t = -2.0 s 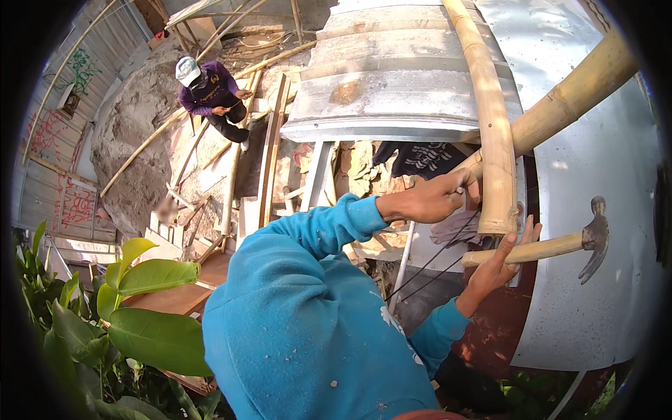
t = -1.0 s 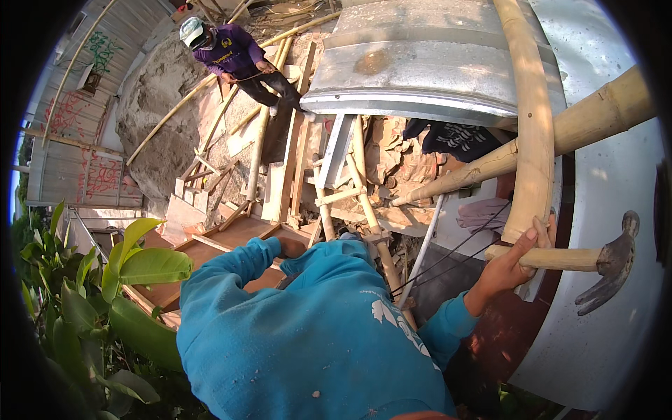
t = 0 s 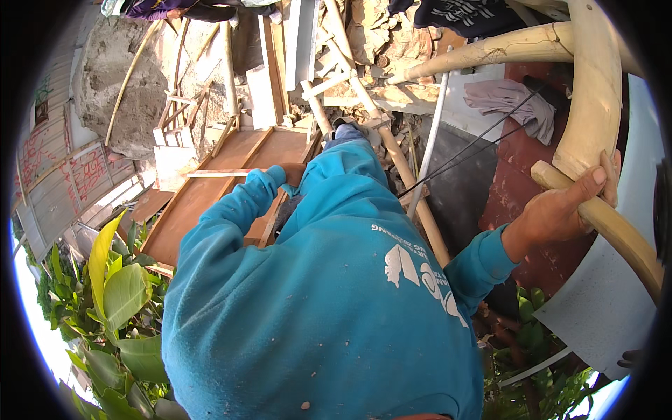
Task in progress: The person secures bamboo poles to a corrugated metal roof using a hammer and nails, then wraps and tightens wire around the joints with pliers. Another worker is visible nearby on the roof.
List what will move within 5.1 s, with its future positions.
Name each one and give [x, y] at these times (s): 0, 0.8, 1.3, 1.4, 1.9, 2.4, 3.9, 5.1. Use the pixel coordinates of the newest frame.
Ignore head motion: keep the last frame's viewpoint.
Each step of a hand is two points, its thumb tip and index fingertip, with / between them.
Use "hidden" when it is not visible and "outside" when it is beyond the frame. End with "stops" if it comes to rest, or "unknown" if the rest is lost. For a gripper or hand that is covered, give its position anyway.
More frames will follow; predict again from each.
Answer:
claw hammer with wooden handle: [620, 233] [630, 243] [634, 218] [634, 212] [488, 169] [315, 72] hidden hidden
left hand: [306, 189]/[311, 179] [308, 171]/[309, 171] [310, 163]/[307, 163] [306, 163]/[303, 163] [366, 86]/[425, 93] [267, 82]/[280, 75] unknown
right hand: [604, 171]/[602, 150] [595, 166]/[594, 146] [591, 162]/[590, 141] [587, 159]/[587, 138] [482, 192]/[491, 174] [491, 258]/[515, 244] [546, 132]/[592, 113] [541, 132]/[588, 115]

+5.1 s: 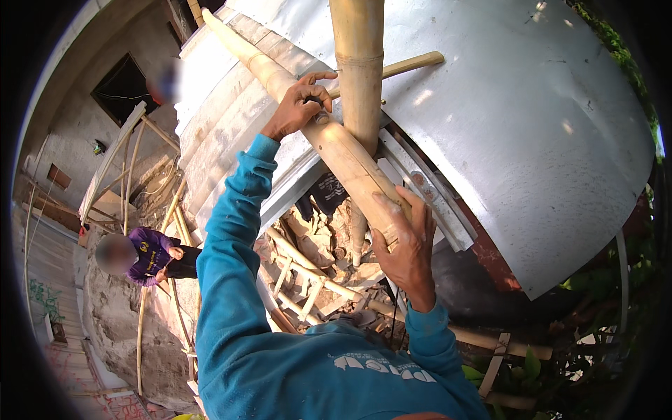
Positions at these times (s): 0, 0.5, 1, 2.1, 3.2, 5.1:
claw hammer with wooden handle: [386, 71] [330, 97] stops
left hand: [318, 109]/[326, 109] [244, 149]/[248, 132] [210, 263]/[209, 258] [237, 274]/[242, 276] [240, 272]/[241, 277] [258, 272]/[245, 285]
right hand: [379, 235]/[379, 197] [387, 232]/[384, 195] [398, 223]/[397, 191] [382, 209]/[401, 189] [401, 224]/[413, 200] [439, 250]/[436, 221]

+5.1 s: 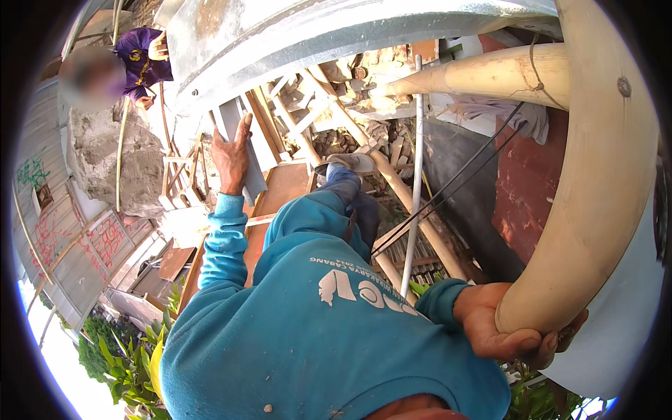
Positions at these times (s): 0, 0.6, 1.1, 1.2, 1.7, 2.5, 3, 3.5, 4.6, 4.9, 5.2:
bundle of thin tie wire: hidden hidden hidden hidden hidden hidden hidden [205, 142] [39, 230] hidden [166, 168]
left hand: [249, 117]/[227, 126] [247, 122]/[235, 116] [255, 120]/[241, 124] [252, 121]/[239, 126] [252, 123]/[242, 129] [206, 135]/[217, 130] [231, 153]/[230, 166] [195, 159]/[212, 164] [42, 267]/[32, 208] unknown
right hand: [529, 351]/[560, 341] [519, 356]/[547, 350] [518, 361]/[537, 356] [523, 355]/[541, 350] [509, 366]/[528, 356] [553, 285]/[573, 311] [555, 302]/[577, 283] [563, 293]/[583, 273] [530, 304]/[581, 316] [322, 300]/[381, 306] [386, 313]/[387, 307]

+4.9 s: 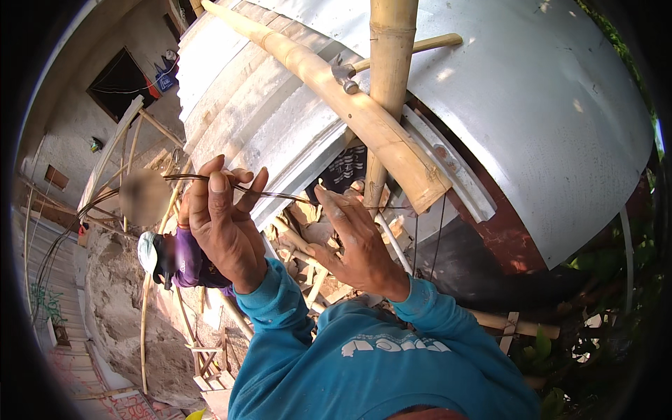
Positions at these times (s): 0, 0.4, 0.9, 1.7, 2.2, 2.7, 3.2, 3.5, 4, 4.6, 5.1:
claw hammer with wooden handle: [368, 64] [368, 64] [368, 64] [368, 64] [360, 50] [341, 44] [253, 65] [254, 134] [275, 127] [287, 132] [283, 137]
bundle of thin tie wire: [210, 180] [245, 229] [213, 97] [354, 43] [297, 60] [328, 57] [288, 74] [289, 100] [295, 99] [298, 93] [295, 88]
left hand: [210, 181]/[215, 160] [214, 221]/[202, 227] [209, 121]/[204, 107] [367, 51]/[367, 41] [344, 65]/[335, 57] [319, 68]/[312, 60] [254, 102]/[239, 107] [267, 155]/[258, 162] [275, 159]/[269, 156] [274, 165]/[269, 157] [262, 154]/[252, 148]
right hand: [323, 244]/[325, 195] [368, 259]/[361, 247] [407, 147]/[437, 98] [421, 59]/[409, 51] [412, 63]/[405, 60] [422, 82]/[414, 69] [447, 91]/[437, 82] [438, 88]/[426, 79] [441, 86]/[429, 76] [438, 86]/[428, 77] [442, 92]/[428, 77]

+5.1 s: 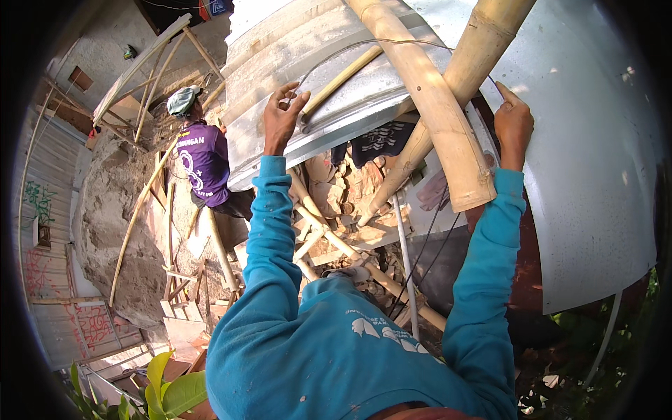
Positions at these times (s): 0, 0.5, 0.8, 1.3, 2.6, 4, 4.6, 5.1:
bundle of thin tie wire: [362, 42] [401, 36] [439, 52] [489, 98] [432, 80] [423, 79] [437, 80] [436, 82]
left hand: [307, 95]/[296, 86] [356, 50]/[359, 47] [419, 52]/[424, 50] [435, 49]/[432, 45] [396, 88]/[429, 56] [384, 78]/[421, 55] [390, 82]/[425, 53] [398, 86]/[429, 57]
right hand: [507, 103]/[499, 84] [513, 136]/[513, 125] [543, 213]/[542, 199] [504, 303]/[505, 282] [319, 138]/[324, 112] [376, 122]/[367, 118] [481, 150]/[471, 132] [498, 144]/[495, 131]

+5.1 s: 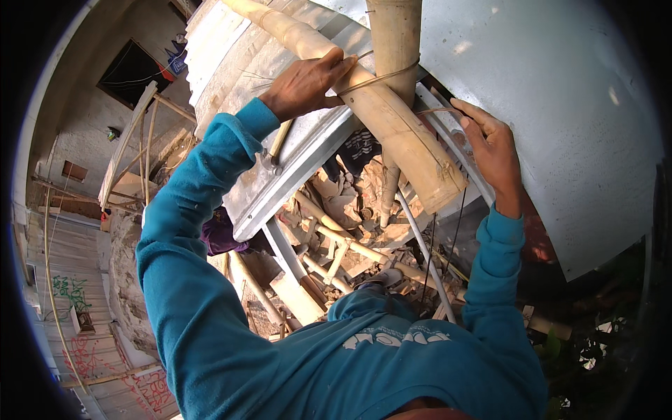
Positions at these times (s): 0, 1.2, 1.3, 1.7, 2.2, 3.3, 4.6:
left hand: [341, 99]/[357, 58] [348, 108]/[351, 65] [344, 110]/[344, 69] [349, 51]/[357, 47] [357, 51]/[365, 47] [354, 97]/[348, 88] [355, 108]/[350, 94]
right hand: [460, 118]/[454, 104] [453, 61]/[450, 57] [448, 71]/[447, 67] [455, 96]/[451, 95] [457, 94]/[456, 90] [442, 89]/[444, 88] [321, 228]/[313, 199]

